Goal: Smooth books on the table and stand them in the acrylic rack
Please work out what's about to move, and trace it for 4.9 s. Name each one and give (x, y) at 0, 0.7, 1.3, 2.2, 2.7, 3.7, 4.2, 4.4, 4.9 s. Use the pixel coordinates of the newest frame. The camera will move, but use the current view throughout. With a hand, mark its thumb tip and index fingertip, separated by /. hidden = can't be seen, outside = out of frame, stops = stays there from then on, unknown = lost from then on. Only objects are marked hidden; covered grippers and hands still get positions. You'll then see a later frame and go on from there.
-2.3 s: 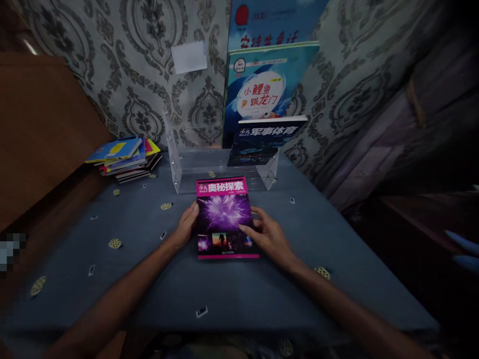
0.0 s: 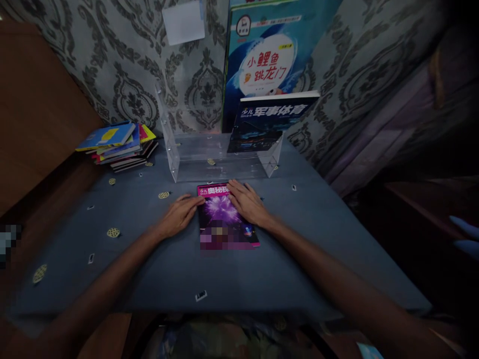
left hand: (195, 207)/(207, 200) (200, 248)/(216, 241) (213, 190)/(217, 187) (224, 212)/(232, 210) (222, 196)/(230, 188) (221, 189)/(226, 186) (220, 187)/(223, 181) (220, 187)/(223, 180) (239, 220)/(235, 196)
right hand: (229, 195)/(224, 186) (228, 195)/(224, 186) (229, 196)/(223, 185) (230, 196)/(223, 185) (230, 195)/(224, 184) (234, 243)/(216, 227) (225, 205)/(214, 192) (230, 196)/(222, 185) (233, 190)/(225, 179)

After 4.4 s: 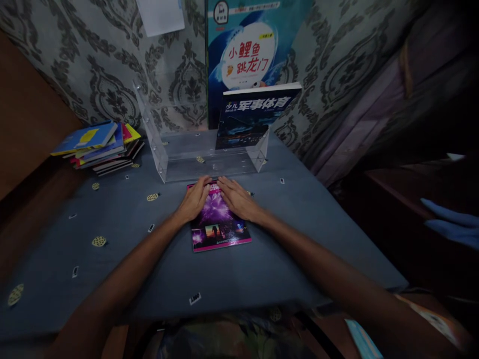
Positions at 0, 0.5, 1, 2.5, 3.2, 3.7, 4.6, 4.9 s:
magenta and purple book: (216, 214) (216, 214) (216, 214) (217, 214) (213, 213) (213, 210) (220, 224) (218, 225)
left hand: (210, 186)/(213, 178) (230, 218)/(226, 194) (252, 274)/(266, 245) (188, 181)/(187, 182) (186, 179)/(196, 183) (185, 172)/(199, 178) (211, 252)/(218, 236) (209, 251)/(219, 241)
right hand: (220, 194)/(212, 183) (223, 188)/(214, 177) (221, 189)/(214, 180) (222, 204)/(218, 190) (221, 199)/(217, 183) (227, 191)/(225, 172) (251, 232)/(233, 229) (216, 221)/(198, 217)

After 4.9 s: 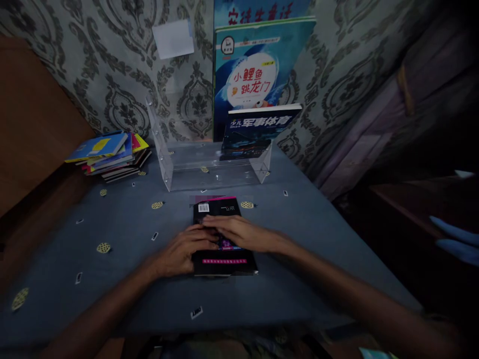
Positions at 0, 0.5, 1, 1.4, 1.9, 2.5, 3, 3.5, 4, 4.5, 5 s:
magenta and purple book: (222, 235) (222, 235) (222, 235) (222, 235) (223, 238) (225, 224) (219, 202) (219, 221) stops
left hand: (212, 262)/(222, 252) (209, 263)/(220, 250) (210, 264)/(222, 250) (210, 264)/(222, 251) (217, 273)/(221, 248) (207, 240)/(211, 212) (188, 190)/(195, 186) unknown
right hand: (219, 232)/(201, 227) (216, 212)/(208, 198) (233, 228)/(222, 210) (248, 284)/(233, 243) (253, 279)/(238, 253) (247, 231)/(234, 217) (243, 204)/(251, 219) (233, 201)/(237, 210) (233, 200)/(234, 205) (211, 209)/(202, 201) (226, 199)/(219, 193)

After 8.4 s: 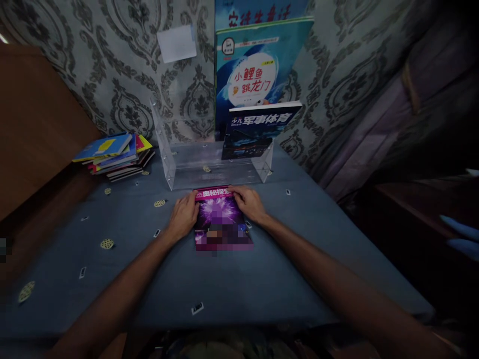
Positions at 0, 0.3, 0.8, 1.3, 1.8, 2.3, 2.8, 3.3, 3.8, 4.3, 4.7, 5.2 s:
right hand: (234, 194)/(224, 190) (235, 194)/(225, 191) (232, 194)/(222, 191) (232, 193)/(225, 189) (234, 193)/(225, 188) (236, 201)/(225, 194) (246, 246)/(235, 234) (243, 245)/(233, 235) stops

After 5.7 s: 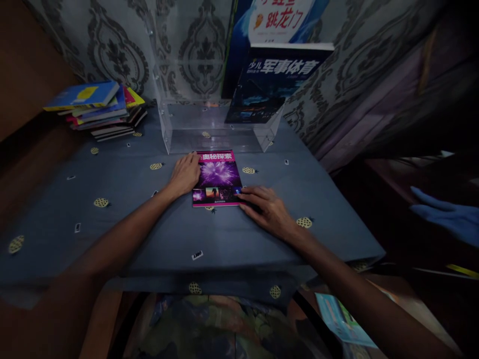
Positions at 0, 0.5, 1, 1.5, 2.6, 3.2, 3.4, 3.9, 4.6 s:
left hand: (198, 166)/(202, 156) (193, 160)/(199, 154) (190, 162)/(196, 153) (187, 163)/(195, 151) (188, 162)/(195, 152) (198, 161)/(199, 155) (210, 163)/(211, 156) (239, 203)/(251, 198) (212, 171)/(205, 157)
right hand: (242, 204)/(235, 197) (195, 190)/(190, 180) (223, 163)/(220, 155) (223, 164)/(223, 153) (194, 205)/(186, 190) (234, 163)/(230, 154) (236, 160)/(229, 153) (237, 156)/(228, 154) (230, 170)/(228, 160)

